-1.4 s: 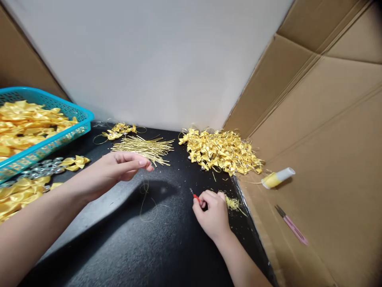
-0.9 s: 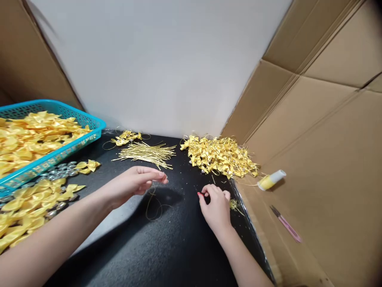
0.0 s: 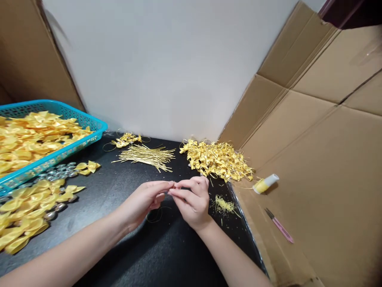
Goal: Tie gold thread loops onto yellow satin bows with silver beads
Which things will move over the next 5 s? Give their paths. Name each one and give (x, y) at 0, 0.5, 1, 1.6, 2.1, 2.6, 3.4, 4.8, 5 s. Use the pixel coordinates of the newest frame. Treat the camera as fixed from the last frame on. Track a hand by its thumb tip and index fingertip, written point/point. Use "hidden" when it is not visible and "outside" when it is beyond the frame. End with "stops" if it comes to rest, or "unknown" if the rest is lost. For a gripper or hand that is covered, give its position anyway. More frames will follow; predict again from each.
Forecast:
gold thread: (156, 216) (169, 200) (157, 198) (158, 194) (158, 197) (175, 178) (176, 171) (196, 176) (197, 178)
left hand: (176, 183)/(173, 194) (160, 165)/(161, 164) (164, 163)/(164, 167) (155, 154)/(154, 153) (160, 161)/(158, 163) (162, 177)/(159, 180) (187, 153)/(186, 151) (188, 164)/(186, 173) (183, 164)/(180, 172)
right hand: (173, 191)/(168, 194) (182, 170)/(184, 168) (161, 147)/(165, 149) (168, 144)/(171, 146) (162, 148)/(164, 150) (187, 136)/(190, 138) (190, 134)/(193, 136) (235, 125)/(232, 131) (257, 123)/(251, 130)

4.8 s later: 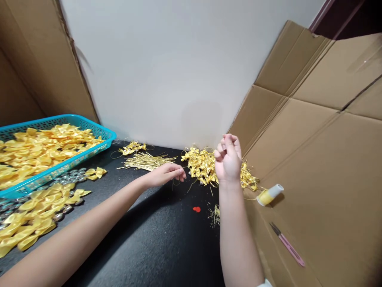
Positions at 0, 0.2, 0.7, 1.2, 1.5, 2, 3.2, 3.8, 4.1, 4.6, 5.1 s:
gold thread: (192, 183) (193, 186) (194, 193) (203, 190) (206, 186) (212, 184) (201, 191) (200, 190) (204, 187) (212, 184) (212, 185)
left hand: (186, 171)/(185, 180) (181, 172)/(179, 180) (160, 157)/(157, 159) (200, 183)/(200, 179) (200, 185)/(201, 182) (207, 180)/(205, 177) (204, 183)/(201, 185) (194, 185)/(196, 183) (203, 196)/(206, 181) (205, 192)/(208, 185) (203, 199)/(204, 192)
right hand: (227, 134)/(226, 140) (248, 132)/(245, 139) (249, 131)/(247, 137) (234, 132)/(232, 138) (228, 131)/(226, 137) (229, 131)/(226, 136) (235, 127)/(229, 136) (234, 129)/(226, 134) stops

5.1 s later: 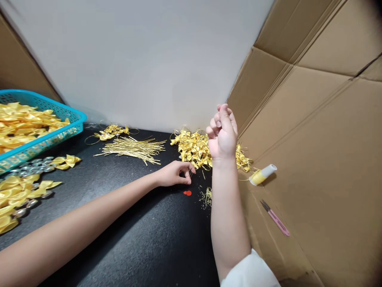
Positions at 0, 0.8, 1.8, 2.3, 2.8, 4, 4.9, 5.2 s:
gold thread: (200, 169) (196, 172) (213, 163) (183, 177) (173, 187) (125, 197) (124, 202) (122, 201)
left hand: (193, 183)/(195, 176) (191, 189)/(191, 182) (212, 164)/(208, 172) (167, 199)/(157, 219) (121, 215)/(129, 209) (156, 233)/(144, 241) (155, 232)/(144, 240) (151, 234)/(156, 220)
right hand: (224, 102)/(219, 110) (223, 100)/(217, 110) (229, 100)/(220, 108) (242, 103)/(235, 111) (180, 114)/(179, 127) (86, 155)/(107, 161) (164, 235)/(163, 246) (168, 236)/(165, 249)

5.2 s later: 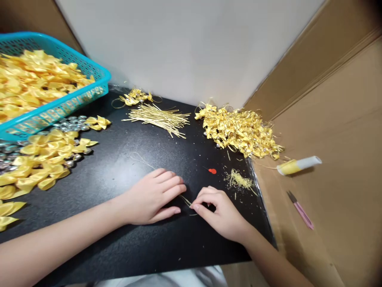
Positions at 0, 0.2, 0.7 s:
gold thread: (152, 167) (165, 183) (165, 186)
left hand: (180, 202)/(183, 190) (134, 168)/(143, 146) (130, 170)/(135, 145)
right hand: (194, 206)/(192, 216) (195, 208)/(194, 220) (203, 212)/(202, 225)

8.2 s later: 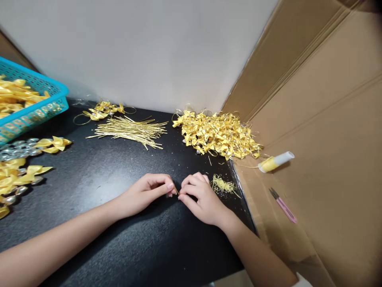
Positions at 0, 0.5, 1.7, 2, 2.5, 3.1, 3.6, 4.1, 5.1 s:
left hand: (177, 187)/(173, 201) (179, 187)/(183, 185) (178, 187)/(176, 197) (177, 186)/(174, 196) (176, 189)/(171, 203) (174, 187)/(169, 201) (177, 190)/(170, 203) (175, 189)/(169, 201) (172, 191)/(164, 204)
right hand: (179, 195)/(179, 201) (182, 193)/(181, 196) (178, 190)/(183, 195) (181, 187)/(184, 192) (183, 187)/(183, 190) (181, 191)/(182, 193) (179, 191)/(180, 195) (192, 185)/(194, 188) (177, 194)/(177, 187)

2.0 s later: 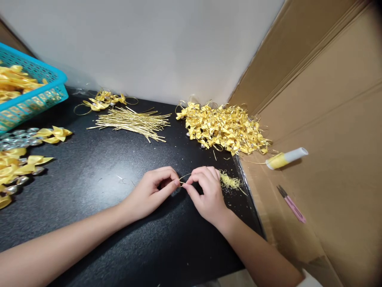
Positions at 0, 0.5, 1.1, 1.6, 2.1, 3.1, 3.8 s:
gold thread: (181, 180) (182, 185) (181, 183) (181, 188) (185, 183) (177, 185) (179, 189)
left hand: (180, 181)/(177, 191) (179, 184)/(174, 198) (177, 182)/(172, 196) (180, 185)/(173, 198) (178, 184)/(171, 196) (175, 186)/(167, 198) (175, 190)/(167, 201)
right hand: (185, 182)/(187, 186) (187, 182)/(187, 185) (185, 186)/(186, 188) (182, 186)/(183, 190) (196, 180)/(198, 184) (180, 189)/(180, 182) (180, 194)/(178, 187)

